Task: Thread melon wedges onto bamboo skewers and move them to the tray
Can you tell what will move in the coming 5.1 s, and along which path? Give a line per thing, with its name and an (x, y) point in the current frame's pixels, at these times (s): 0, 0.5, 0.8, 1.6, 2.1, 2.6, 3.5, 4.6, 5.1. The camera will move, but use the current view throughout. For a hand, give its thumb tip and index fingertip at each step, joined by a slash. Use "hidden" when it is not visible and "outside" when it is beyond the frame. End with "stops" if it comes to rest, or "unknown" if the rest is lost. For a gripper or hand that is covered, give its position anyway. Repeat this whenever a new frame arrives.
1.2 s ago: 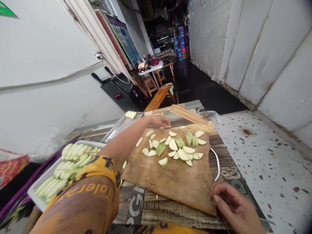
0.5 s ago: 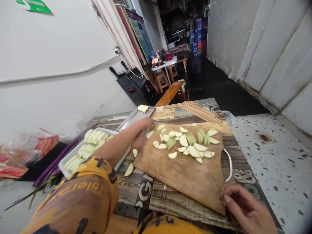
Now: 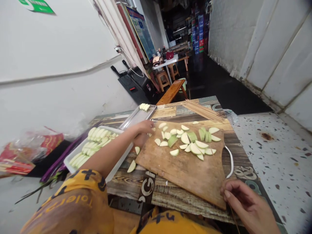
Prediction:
bamboo skewer: (231, 209) (232, 212) (231, 213) (232, 198) (192, 178) (171, 165) (174, 172) (175, 170) (176, 170)
left hand: (153, 134)/(154, 129) (171, 119)/(169, 121) (198, 125)/(198, 123) (158, 136)/(156, 134) (159, 130)/(158, 127) (150, 126)/(150, 128) (151, 128)/(152, 127) stops
right hand: (224, 190)/(225, 194) (225, 191)/(225, 195) (224, 191)/(224, 196) (226, 180)/(229, 182) (175, 162)/(178, 155) (158, 153)/(160, 150) (159, 153)/(160, 150) (160, 152)/(162, 148) (160, 152)/(162, 148)

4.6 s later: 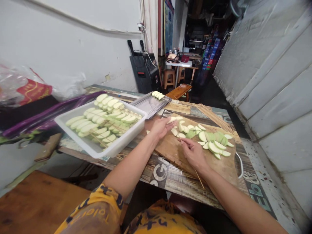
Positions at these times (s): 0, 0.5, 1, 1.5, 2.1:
left hand: (171, 118)/(172, 118) (171, 119)/(173, 118) (173, 120)/(173, 119) (175, 121)/(174, 120) (185, 129)/(184, 129)
right hand: (182, 142)/(177, 140) (182, 142)/(178, 140) (182, 141)/(177, 142) (182, 139)/(177, 143) (187, 137)/(183, 143)

